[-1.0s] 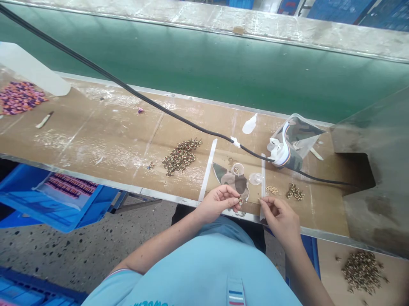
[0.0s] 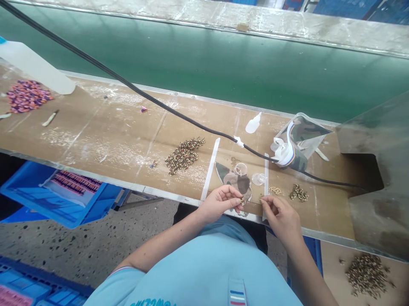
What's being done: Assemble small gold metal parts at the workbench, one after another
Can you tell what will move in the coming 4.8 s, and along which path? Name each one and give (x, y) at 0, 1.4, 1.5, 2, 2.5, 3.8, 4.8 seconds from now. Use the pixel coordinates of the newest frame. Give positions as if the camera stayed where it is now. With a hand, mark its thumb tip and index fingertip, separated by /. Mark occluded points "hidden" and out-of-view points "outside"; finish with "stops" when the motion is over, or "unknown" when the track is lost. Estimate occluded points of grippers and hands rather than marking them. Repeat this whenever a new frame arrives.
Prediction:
right hand: (263, 200)/(261, 203) (251, 203)/(247, 203) (251, 204)/(247, 204) (250, 204)/(247, 204) (250, 204)/(243, 201) (250, 201)/(248, 204) (251, 202)/(249, 204)

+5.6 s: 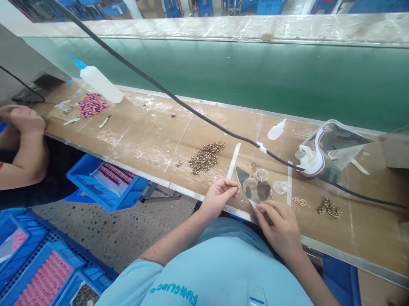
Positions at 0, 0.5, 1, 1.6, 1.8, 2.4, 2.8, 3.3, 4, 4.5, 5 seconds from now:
small gold metal part: (238, 187) (234, 181) (239, 183) (241, 187) (241, 187) (240, 187) (240, 187) (235, 186) (238, 189) (241, 192) (243, 196)
left hand: (239, 188)/(236, 186) (235, 184)/(231, 182) (239, 186)/(236, 182) (240, 191)/(237, 181) (240, 191)/(237, 181) (237, 191)/(235, 182) (239, 189)/(234, 182) (237, 187)/(231, 184) (239, 190)/(233, 186) (242, 194)/(236, 189) (245, 198)/(240, 194)
right hand: (259, 208)/(258, 207) (246, 195)/(246, 190) (255, 193)/(251, 187) (250, 197)/(243, 187) (248, 197)/(242, 187) (251, 197)/(242, 187) (252, 197)/(242, 188) (253, 196)/(246, 187) (253, 197)/(246, 189) (250, 196)/(247, 193) (250, 197)/(247, 198)

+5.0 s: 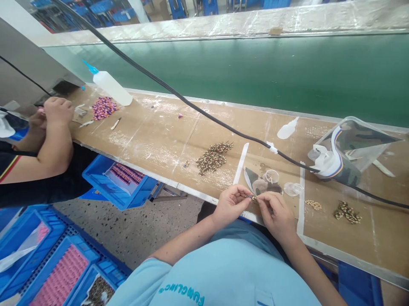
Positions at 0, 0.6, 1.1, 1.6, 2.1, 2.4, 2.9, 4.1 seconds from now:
left hand: (255, 200)/(250, 196) (254, 202)/(249, 201) (254, 203)/(250, 203) (252, 202)/(249, 201) (254, 202)/(249, 199) (253, 201)/(247, 199) (254, 202)/(249, 199) (256, 205)/(256, 202)
right hand: (260, 200)/(257, 200) (261, 201)/(257, 203) (261, 201)/(258, 204) (260, 202)/(257, 203) (261, 202)/(256, 199) (260, 205)/(254, 198) (260, 204)/(256, 199) (325, 221)/(320, 213)

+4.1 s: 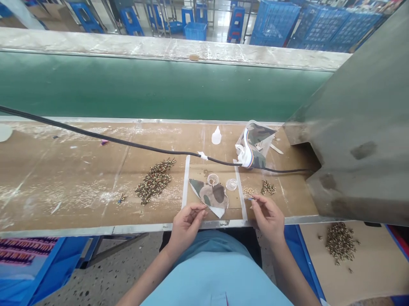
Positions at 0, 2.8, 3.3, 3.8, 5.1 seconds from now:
small gold metal part: (207, 207) (117, 202) hidden hidden hidden
small gold metal part: (122, 199) hidden hidden (129, 203) (197, 207)
left hand: (203, 213)/(204, 209) (114, 208)/(119, 204) (124, 201)/(124, 198) (133, 203)/(129, 204) (195, 206)/(194, 207)

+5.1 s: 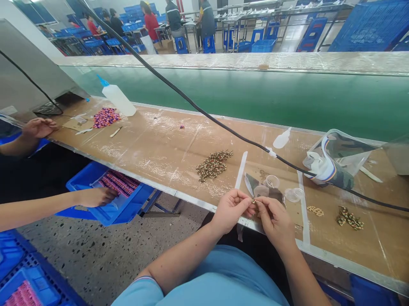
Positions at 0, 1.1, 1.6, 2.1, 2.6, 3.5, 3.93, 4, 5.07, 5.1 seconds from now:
left hand: (255, 199)/(248, 201) (258, 200)/(252, 203) (250, 206)/(253, 207) (250, 207)/(253, 207) (250, 207)/(254, 207) (252, 206)/(254, 206) (251, 205)/(253, 206) (251, 205)/(253, 206) (253, 201)/(251, 202) (253, 201)/(251, 202)

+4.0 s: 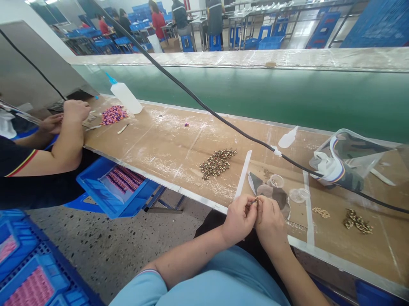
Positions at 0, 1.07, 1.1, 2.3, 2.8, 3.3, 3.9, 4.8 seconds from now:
small gold metal part: (257, 200) (258, 199) (258, 199) (266, 200) (270, 200) (272, 204) (271, 199) (268, 197)
thin wooden pick: hidden hidden hidden (305, 212) (306, 217) (311, 215) (312, 211) (277, 186)
left hand: (254, 204)/(257, 205) (257, 199)/(254, 201) (257, 199)/(254, 201) (270, 202)/(264, 203) (273, 200)/(266, 200) (278, 206)/(269, 203) (275, 202)/(267, 201) (270, 197)/(265, 197)
right hand: (258, 204)/(254, 198) (265, 200)/(258, 199) (265, 200)/(258, 199) (308, 217)/(301, 212) (311, 221)/(309, 220) (315, 219)/(311, 218) (318, 214)/(314, 214) (281, 184)/(280, 185)

